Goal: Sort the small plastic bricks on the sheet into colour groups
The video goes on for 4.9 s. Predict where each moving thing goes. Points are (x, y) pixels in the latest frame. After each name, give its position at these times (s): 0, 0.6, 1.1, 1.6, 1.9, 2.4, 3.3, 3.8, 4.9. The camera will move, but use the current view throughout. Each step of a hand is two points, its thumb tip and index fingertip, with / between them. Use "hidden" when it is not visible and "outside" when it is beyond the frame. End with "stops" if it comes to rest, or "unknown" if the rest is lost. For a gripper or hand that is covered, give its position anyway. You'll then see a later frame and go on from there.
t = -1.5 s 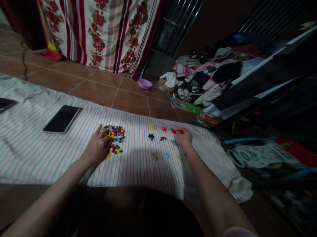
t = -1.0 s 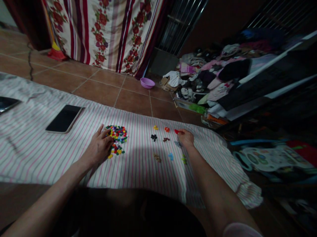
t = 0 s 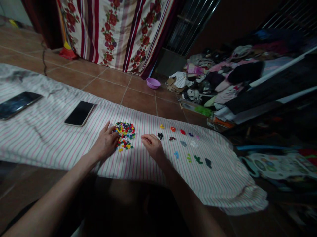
small red brick: hidden hidden hidden hidden (130, 131) (129, 130) (143, 130) (167, 133) (185, 133)
left hand: (118, 138)/(119, 139) (111, 141)/(116, 138) (115, 143)/(119, 137) (117, 141)/(120, 139) (117, 139)/(119, 137) (118, 139)/(120, 139) (119, 137)/(119, 137) stops
right hand: (144, 140)/(140, 139) (127, 141)/(122, 138) (137, 132)/(133, 130) (132, 133)/(130, 132) (132, 133)/(130, 131) (131, 134)/(128, 131) (146, 134)/(142, 131) (167, 135)/(166, 132) (187, 132)/(186, 132)

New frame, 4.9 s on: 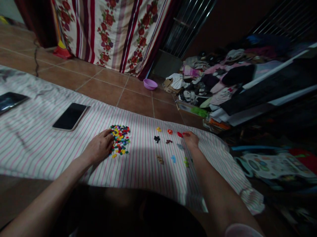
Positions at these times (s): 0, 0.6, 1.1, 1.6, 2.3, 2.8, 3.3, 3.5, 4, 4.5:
small lime green brick: hidden hidden hidden hidden hidden (128, 139) (132, 141) (138, 145) (172, 149) (187, 157)
right hand: (184, 134)/(183, 134) (183, 138)/(181, 134) (183, 136)/(181, 133) (154, 135)/(151, 133) (130, 143)/(126, 141) (131, 143)/(126, 141) (135, 144)/(130, 143) (139, 147)/(136, 147) (175, 151)/(171, 149) (191, 162)/(186, 158)

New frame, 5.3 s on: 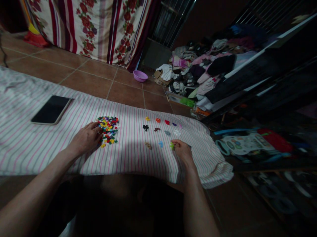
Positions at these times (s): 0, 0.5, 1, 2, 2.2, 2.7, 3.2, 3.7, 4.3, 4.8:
small light grey brick: hidden hidden hidden hidden hidden hidden (115, 131) (117, 130) (127, 127) (148, 124)
right hand: (177, 145)/(171, 142) (170, 136)/(166, 133) (133, 134)/(129, 133) (118, 135)/(112, 131) (117, 134)/(111, 132) (117, 134)/(112, 133) (119, 134)/(114, 132) (122, 133)/(116, 132) (130, 130)/(125, 128) (151, 126)/(148, 124)

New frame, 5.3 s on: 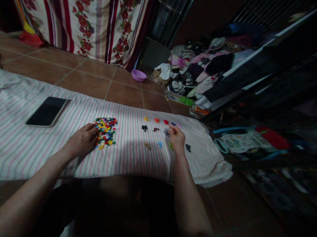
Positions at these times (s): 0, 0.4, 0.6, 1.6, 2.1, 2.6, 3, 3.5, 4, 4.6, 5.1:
right hand: (171, 130)/(168, 127) (172, 133)/(171, 131) (172, 134)/(170, 132) (168, 131)/(167, 130) (162, 129)/(161, 128) (145, 127)/(143, 128) (125, 133)/(122, 131) (114, 137)/(109, 136) (111, 137)/(110, 140) (110, 139)/(106, 138) (108, 139)/(108, 139)

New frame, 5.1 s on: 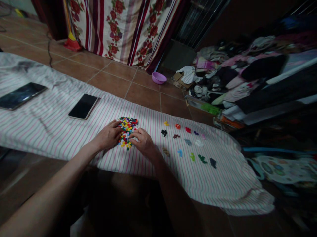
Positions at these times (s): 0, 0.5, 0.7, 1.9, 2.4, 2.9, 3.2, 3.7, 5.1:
small dark grey brick: (130, 138) (142, 137) (149, 136) (222, 165) (221, 166) stops
left hand: (121, 133)/(124, 134) (121, 133)/(123, 134) (122, 133)/(122, 134) (121, 134)/(121, 132) (121, 133)/(121, 132) (120, 132)/(122, 133) (118, 133)/(122, 132) (115, 132)/(118, 132) (115, 133)/(116, 133)
right hand: (130, 139)/(129, 139) (143, 137)/(144, 138) (150, 136)/(152, 137) (222, 164)/(222, 165) (227, 160)/(226, 163) (201, 141)/(199, 138) (168, 135)/(166, 132) (135, 141)/(131, 140) (125, 140)/(123, 140)

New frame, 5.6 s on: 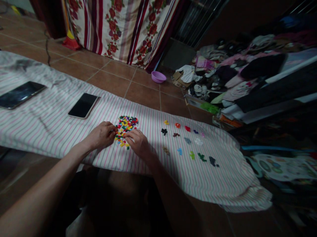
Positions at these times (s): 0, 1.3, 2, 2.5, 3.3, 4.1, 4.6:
small light grey brick: (124, 136) (194, 133) (191, 140) (189, 141) hidden hidden hidden
right hand: (126, 137)/(124, 138) (195, 135)/(193, 133) (194, 142)/(192, 140) (191, 142)/(190, 140) unknown

